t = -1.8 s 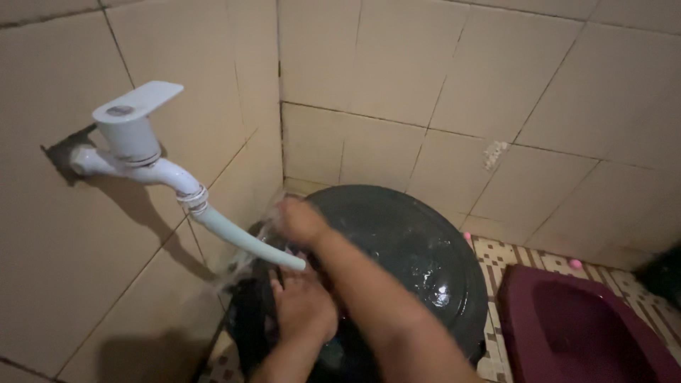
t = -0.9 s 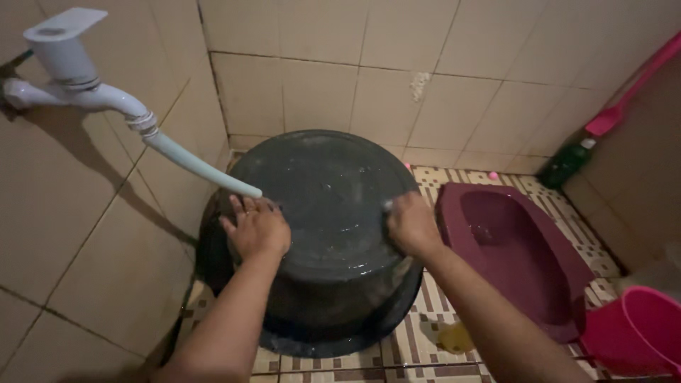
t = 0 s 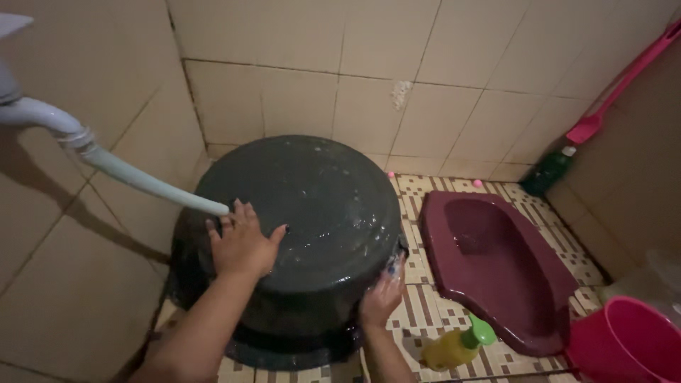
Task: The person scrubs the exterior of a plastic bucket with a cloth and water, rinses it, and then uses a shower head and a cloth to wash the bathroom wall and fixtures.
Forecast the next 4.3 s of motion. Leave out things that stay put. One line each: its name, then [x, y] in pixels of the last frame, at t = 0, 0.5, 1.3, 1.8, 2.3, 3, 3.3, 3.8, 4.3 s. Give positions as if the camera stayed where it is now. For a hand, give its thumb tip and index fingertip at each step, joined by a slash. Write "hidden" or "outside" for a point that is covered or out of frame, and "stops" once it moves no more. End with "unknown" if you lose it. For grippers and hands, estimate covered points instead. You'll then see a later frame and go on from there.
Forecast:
large black plastic bucket: [293, 245] [290, 239] [289, 232] [293, 228] [298, 261] [281, 252] [287, 246] [273, 249] [272, 257]
gray patterned scrubbing cloth: [394, 266] [345, 242] [375, 277] [371, 289] [377, 305] [394, 263] [404, 273] [392, 261] [392, 262]
left hand: [280, 228]/[245, 203] [284, 232]/[255, 204] [285, 231]/[259, 204] [265, 237]/[258, 211] [274, 250]/[258, 220] [329, 260]/[315, 221] [328, 267]/[318, 225] [376, 241]/[354, 202] [373, 237]/[357, 204]
right hand: [385, 276]/[399, 257] [353, 254]/[356, 235] [379, 278]/[380, 272] [384, 284]/[389, 276] [386, 301]/[401, 281] [395, 270]/[393, 262] [404, 268]/[395, 263] [395, 255]/[391, 251] [395, 250]/[395, 244]

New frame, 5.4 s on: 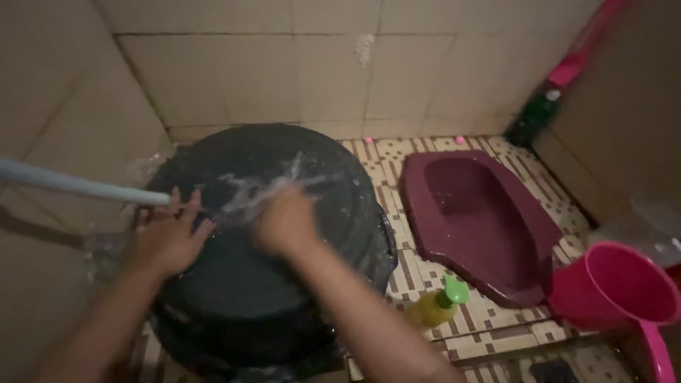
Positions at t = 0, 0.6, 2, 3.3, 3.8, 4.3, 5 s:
large black plastic bucket: [261, 250] [255, 224] [265, 234] [249, 210] stops
gray patterned scrubbing cloth: [261, 197] [282, 129] [323, 317] [360, 220] [327, 248] [312, 252] [344, 249]
left hand: [207, 224]/[188, 192] [176, 202]/[132, 186] [184, 207]/[157, 219] [240, 199]/[224, 178] [238, 192]/[223, 170] stops
right hand: [265, 220]/[272, 201] [284, 136]/[294, 132] [345, 297]/[347, 286] [340, 219]/[354, 210] [317, 225]/[343, 211] [323, 231]/[329, 229] [342, 234]/[356, 228]

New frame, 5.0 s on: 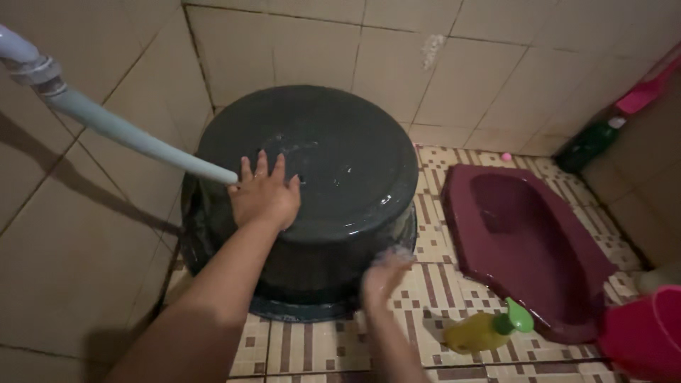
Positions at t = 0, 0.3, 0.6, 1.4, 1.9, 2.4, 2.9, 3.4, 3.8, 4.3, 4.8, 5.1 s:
large black plastic bucket: [303, 200] [304, 199] [310, 200] [308, 207] [308, 204] [313, 203] [313, 208] [296, 199] [291, 179] [339, 205] [343, 211] [327, 208]
gray patterned scrubbing cloth: [394, 257] [304, 190] [296, 204] [288, 249] [319, 243] [386, 219] [410, 193] [327, 114] [185, 127] [263, 195] [408, 150] [320, 204]
left hand: [294, 179]/[278, 154] [259, 157]/[224, 149] [271, 182]/[245, 158] [272, 179]/[230, 159] [270, 180]/[231, 162] [275, 181]/[238, 161] [280, 183]/[241, 163] [271, 203]/[227, 185] [230, 178]/[179, 167] [262, 166]/[243, 156] [277, 176]/[246, 149] [213, 212]/[195, 217]
right hand: [394, 242]/[409, 237] [320, 186]/[327, 175] [313, 225]/[301, 207] [304, 255]/[292, 236] [333, 249]/[326, 238] [389, 225]/[384, 222] [419, 187]/[416, 184] [330, 115]/[332, 112] [185, 135]/[185, 128] [266, 225]/[249, 207] [400, 162]/[408, 150] [329, 195]/[328, 187]

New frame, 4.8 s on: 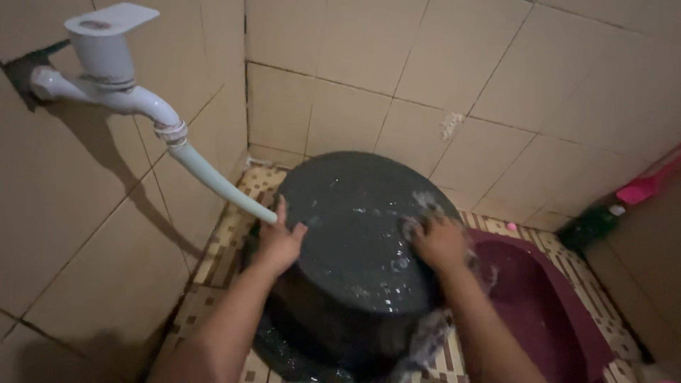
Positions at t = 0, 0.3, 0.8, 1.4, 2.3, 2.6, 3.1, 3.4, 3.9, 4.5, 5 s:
large black plastic bucket: [356, 266] [341, 261] [342, 258] [355, 237] [380, 176] [382, 182] [337, 211] [374, 248] [354, 273] stops
gray patterned scrubbing cloth: [424, 218] [341, 261] [295, 271] [419, 321] [367, 228] [371, 235] [318, 310] [364, 335] [311, 259] [287, 261] [250, 220]
short pale blue hose: [221, 186] [221, 186] [221, 186] [221, 186] [248, 187] [263, 183] [275, 177] [233, 162] [255, 220] [223, 178] [209, 207]
left hand: [301, 226]/[277, 198] [237, 251]/[218, 253] [249, 316]/[225, 325] [245, 236]/[230, 242] [269, 185]/[271, 181] [284, 178]/[290, 181] [295, 162]/[294, 164] [260, 165]/[252, 160] [267, 213]/[265, 209] [247, 189]/[242, 182] [227, 214]/[228, 206]
right hand: [415, 228]/[423, 218] [351, 254]/[349, 247] [311, 261]/[298, 243] [429, 310]/[423, 312] [358, 234]/[372, 223] [365, 240]/[383, 230] [331, 298]/[324, 277] [365, 337]/[364, 302] [317, 270]/[313, 257] [286, 243]/[283, 229] [252, 183]/[249, 198]

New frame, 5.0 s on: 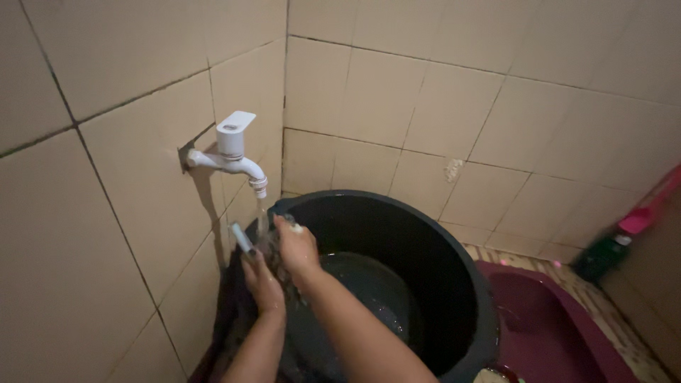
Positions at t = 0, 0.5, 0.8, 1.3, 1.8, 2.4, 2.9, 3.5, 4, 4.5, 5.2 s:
gray patterned scrubbing cloth: [277, 255] [259, 250] [274, 242] [275, 257] hidden hidden hidden hidden hidden [289, 270] [324, 306]
short pale blue hose: [245, 243] [234, 241] [251, 239] [250, 243] [274, 230] [278, 224] [282, 218] [283, 217] [288, 227] [286, 226] [280, 232]
left hand: [257, 250]/[257, 244] [257, 245]/[261, 246] [265, 249]/[266, 243] [276, 248]/[274, 248] [298, 251]/[285, 251] [311, 259]/[297, 254] [310, 256]/[297, 258] [314, 256]/[299, 256] [314, 261]/[303, 263] [309, 263]/[288, 261] [299, 244]/[299, 247]
right hand: [279, 222]/[277, 235] [259, 249]/[262, 241] [272, 231]/[277, 233] [269, 246]/[284, 219] [269, 214]/[275, 200] [270, 212]/[279, 202] [273, 215]/[283, 207] [273, 208]/[281, 198] [277, 222]/[279, 210] [291, 264]/[286, 250] [311, 276]/[302, 284]

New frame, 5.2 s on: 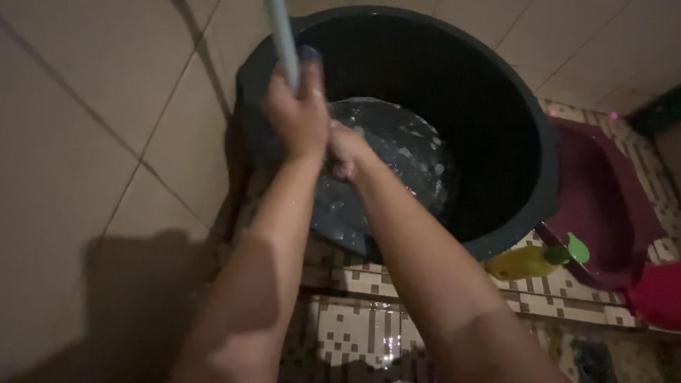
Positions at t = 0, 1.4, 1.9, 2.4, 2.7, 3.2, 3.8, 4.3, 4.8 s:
large black plastic bucket: [396, 133] [396, 133] [396, 133] [396, 133] [396, 133] [396, 133] [396, 133] [397, 125] [480, 116]
gray patterned scrubbing cloth: [334, 154] [294, 151] [303, 114] [313, 111] [293, 108] [321, 125] [613, 232] [562, 265] [562, 265]
short pale blue hose: [283, 43] [315, 63] stops
left hand: [311, 65]/[310, 72] [237, 70]/[289, 70] [290, 86]/[306, 104] [278, 103]/[287, 107] [277, 101]/[283, 104] [285, 82]/[299, 101] [238, 73]/[283, 60] [268, 77]/[259, 56] [297, 154]/[302, 163]
right hand: [320, 118]/[309, 127] [281, 117]/[272, 117] [292, 119]/[309, 109] [295, 115]/[305, 101] [289, 109]/[292, 109] [326, 97]/[315, 98] [598, 213]/[603, 214] [504, 188]/[525, 204] [609, 64]/[612, 70]

